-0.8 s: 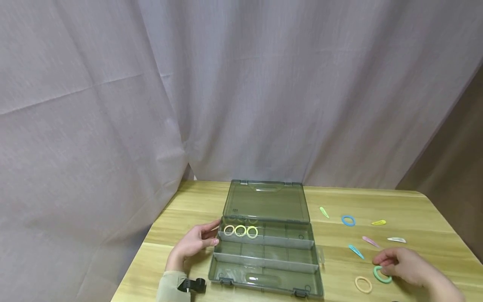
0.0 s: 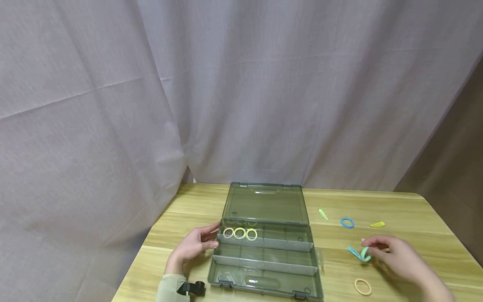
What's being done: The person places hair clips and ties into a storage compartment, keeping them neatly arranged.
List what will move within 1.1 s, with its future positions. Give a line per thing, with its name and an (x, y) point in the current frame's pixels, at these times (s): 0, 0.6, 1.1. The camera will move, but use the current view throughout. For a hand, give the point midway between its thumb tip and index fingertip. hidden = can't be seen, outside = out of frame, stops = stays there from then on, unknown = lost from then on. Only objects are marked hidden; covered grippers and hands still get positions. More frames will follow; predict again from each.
green hair tie: (366, 254) (347, 246) (319, 239)
right hand: (371, 246) (351, 236) (324, 231)

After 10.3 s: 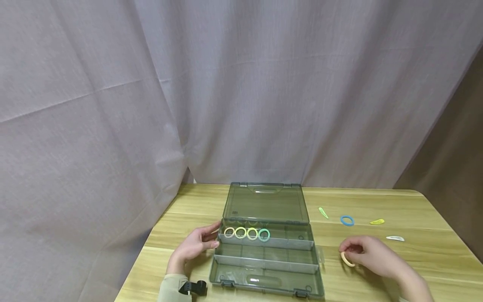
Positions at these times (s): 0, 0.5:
peach hair tie: (347, 258) (324, 234)
right hand: (349, 252) (326, 228)

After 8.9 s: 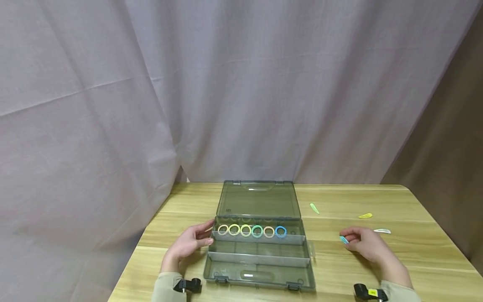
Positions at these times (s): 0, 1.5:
turquoise hair clip: (346, 242) (303, 227)
right hand: (349, 238) (310, 227)

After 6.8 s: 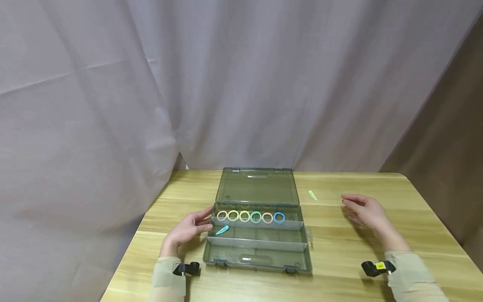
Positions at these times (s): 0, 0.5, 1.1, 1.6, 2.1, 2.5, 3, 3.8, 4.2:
pink hair clip: (357, 221) (357, 221) (354, 220) (354, 220) (355, 220) (355, 218) (362, 215) (340, 215) (332, 210)
right hand: (349, 199) (367, 212) (361, 218) (360, 218) (361, 217) (362, 217) (366, 213) (346, 210) (338, 205)

